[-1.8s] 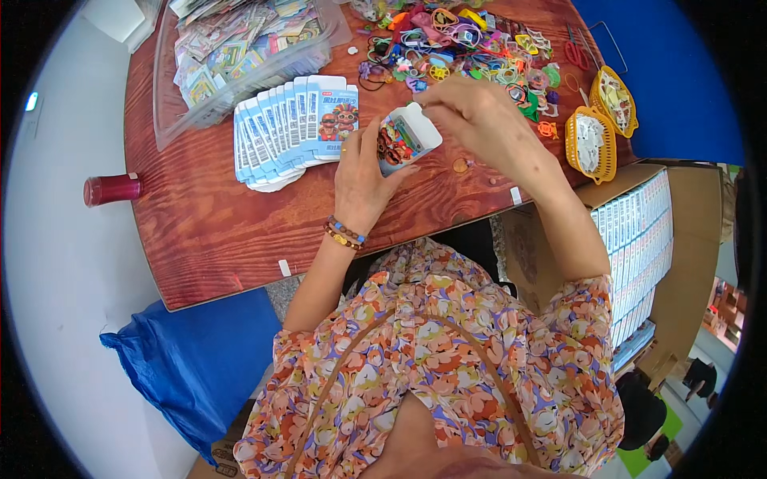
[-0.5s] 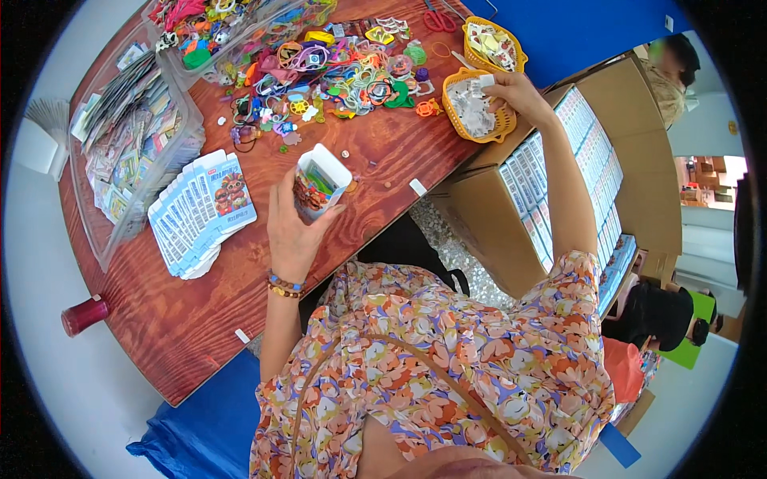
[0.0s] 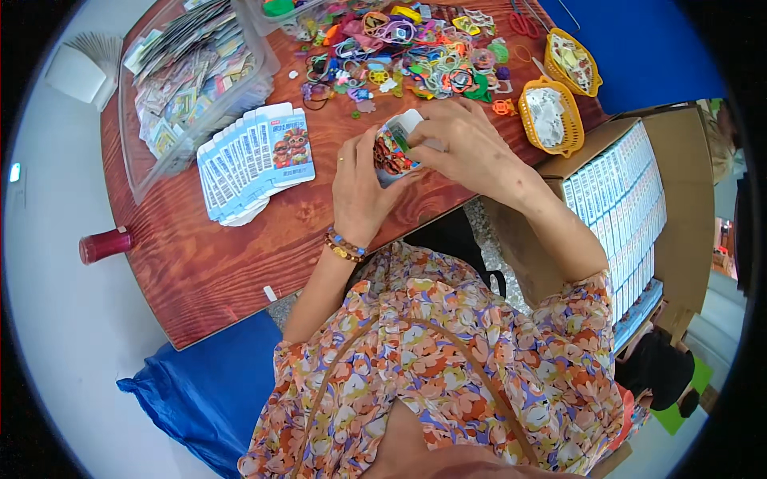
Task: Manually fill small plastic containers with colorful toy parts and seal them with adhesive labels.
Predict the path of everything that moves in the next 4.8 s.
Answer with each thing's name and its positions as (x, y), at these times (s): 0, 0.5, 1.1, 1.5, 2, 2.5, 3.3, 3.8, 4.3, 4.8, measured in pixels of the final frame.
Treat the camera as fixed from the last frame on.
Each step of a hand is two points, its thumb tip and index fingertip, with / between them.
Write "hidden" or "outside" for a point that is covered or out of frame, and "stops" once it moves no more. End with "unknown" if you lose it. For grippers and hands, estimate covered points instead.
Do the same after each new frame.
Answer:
blue cartoon-printed box: (397, 148) (375, 154) (371, 158) (382, 153) (369, 159) (353, 146) (364, 182) (372, 197) (377, 206) (380, 212)
small yellowish packet: hidden hidden (561, 53) (563, 42) (362, 130) hidden hidden hidden hidden hidden
left hand: (413, 176)/(374, 127) (394, 180)/(356, 139) (391, 183)/(351, 142) (400, 183)/(360, 141) (388, 179)/(343, 138) (381, 164)/(329, 137) (354, 186)/(334, 153) (364, 196)/(349, 170) (367, 203)/(345, 174) (373, 206)/(349, 181)
right hand: (422, 154)/(418, 139) (558, 48)/(557, 46) (566, 55)/(566, 53) (564, 40)/(561, 35) (376, 134)/(377, 129) (374, 168)/(376, 140) (378, 163)/(367, 145) (379, 156)/(372, 157) (385, 173)/(370, 168) (386, 178)/(378, 172)

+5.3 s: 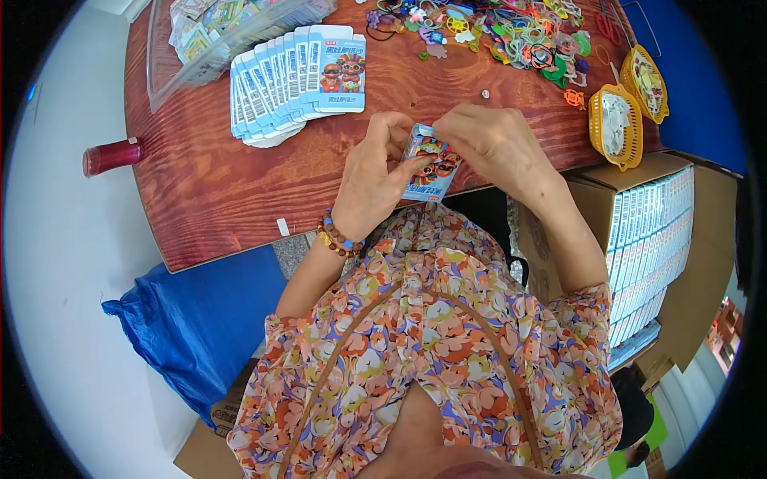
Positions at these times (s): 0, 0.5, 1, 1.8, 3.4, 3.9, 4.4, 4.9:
left hand: (426, 159)/(408, 126) (431, 170)/(415, 127) (429, 171)/(417, 126) (428, 156)/(421, 113) (372, 116)/(365, 92) (354, 99)/(308, 62) (342, 105)/(307, 73) (368, 98)/(299, 51)
right hand: (450, 138)/(447, 131) (445, 141)/(445, 133) (446, 141)/(445, 135) (459, 147)/(448, 121) (676, 292)/(678, 285) (643, 126)/(647, 101) (351, 34)/(358, 28) (352, 46)/(356, 50)

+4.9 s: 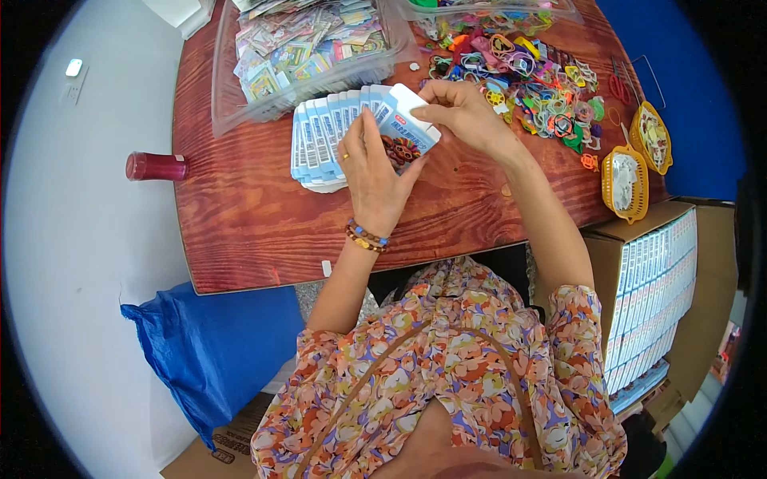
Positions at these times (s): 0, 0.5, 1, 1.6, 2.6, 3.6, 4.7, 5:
blue cartoon-printed box: (401, 134) (411, 148) (433, 187) (456, 209) (460, 222) (458, 211) (349, 188) (364, 175)
shiny card packet: hidden hidden hidden hidden hidden hidden (303, 60) (315, 39)
left hand: (419, 160)/(367, 111) (428, 164)/(390, 131) (423, 185)/(402, 139) (447, 212)/(441, 168) (455, 221)/(440, 171) (442, 201)/(434, 157) (378, 204)/(334, 176) (385, 197)/(339, 164)
right hand: (412, 113)/(415, 117) (440, 150)/(443, 126) (458, 161)/(453, 148) (478, 157)/(473, 157) (483, 186)/(471, 178) (471, 180)/(461, 162) (325, 64)/(324, 56) (327, 30)/(331, 29)

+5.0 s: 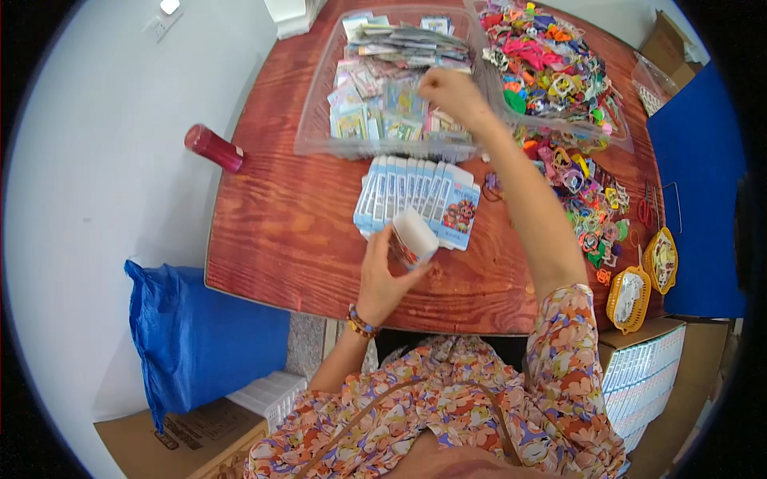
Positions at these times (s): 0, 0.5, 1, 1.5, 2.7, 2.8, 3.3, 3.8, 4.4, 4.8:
blue cartoon-printed box: (412, 239) (443, 233) (457, 236) (471, 249) (473, 249) (469, 247) (494, 248) (488, 250) (490, 250) (515, 269)
shiny card packet: (405, 99) (479, 227) hidden hidden hidden hidden hidden hidden hidden hidden
small plastic toy ring: hidden hidden hidden hidden (511, 186) (513, 186) (518, 225) hidden hidden hidden
left hand: (426, 265)/(394, 223) (445, 256)/(428, 200) (460, 261)/(445, 210) (467, 274)/(457, 223) (467, 275)/(457, 226) (466, 273)/(455, 223) (481, 270)/(485, 221) (487, 275)/(478, 224) (489, 275)/(484, 230) (507, 293)/(510, 244)
right hand: (419, 96)/(421, 96) (494, 202)/(491, 197) (539, 206)/(536, 198) (516, 216)/(525, 216) (509, 186)/(519, 181) (512, 189)/(521, 185) (520, 250)/(524, 244) (505, 239)/(502, 228) (608, 254)/(611, 249) (617, 292)/(622, 289)

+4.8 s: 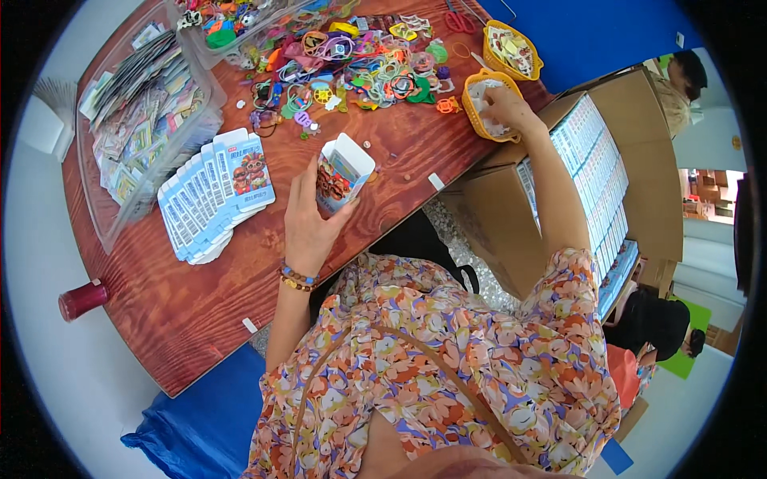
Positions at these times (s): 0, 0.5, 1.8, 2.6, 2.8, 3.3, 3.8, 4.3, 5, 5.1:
blue cartoon-printed box: (340, 175) (352, 171) (387, 151) (369, 155) (365, 156) (358, 154) (338, 159) (325, 156) (330, 209) (331, 212)
small white packet: hidden (498, 100) (400, 141) hidden hidden hidden hidden hidden hidden hidden
small yellowish packet: hidden hidden hidden (501, 46) (511, 46) (455, 54) (344, 151) hidden hidden hidden
left hand: (352, 201)/(314, 158) (360, 197)/(329, 150) (396, 177)/(365, 130) (377, 180)/(345, 133) (375, 180)/(342, 133) (368, 183)/(332, 139) (353, 184)/(308, 145) (345, 178)/(295, 147) (320, 212)/(308, 186) (323, 212)/(310, 186)
right hand: (487, 112)/(491, 106) (501, 102)/(503, 109) (412, 141)/(410, 142) (499, 49)/(507, 45) (505, 46)/(510, 47) (465, 57)/(469, 63) (359, 141)/(370, 135) (345, 166)/(341, 143) (338, 182)/(324, 173) (334, 177)/(323, 172)

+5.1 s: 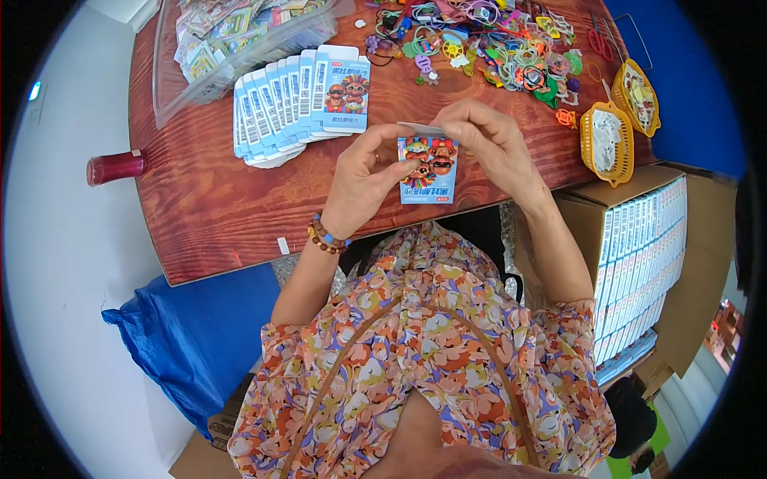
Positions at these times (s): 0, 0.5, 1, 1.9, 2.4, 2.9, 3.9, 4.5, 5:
blue cartoon-printed box: (427, 168) (435, 178) (439, 180) (589, 175) (654, 302) hidden hidden hidden hidden
blue cartoon-printed box: (345, 92) (345, 92) (345, 92) (345, 92) (345, 92) (345, 92) (375, 132) (381, 122) (402, 147)
left hand: (417, 164)/(414, 132) (425, 173)/(410, 129) (431, 176)/(423, 129) (485, 182)/(489, 122) (434, 146)/(418, 96) (359, 130)/(338, 103) (364, 152)/(336, 125) (399, 154)/(354, 105) (397, 154)/(382, 127)
right hand: (446, 135)/(436, 125) (449, 146)/(435, 142) (457, 166)/(445, 143) (606, 205)/(611, 184) (665, 295)/(670, 287) (695, 290)/(700, 284) (386, 109)/(380, 109) (433, 113)/(432, 95) (433, 131)/(431, 101)

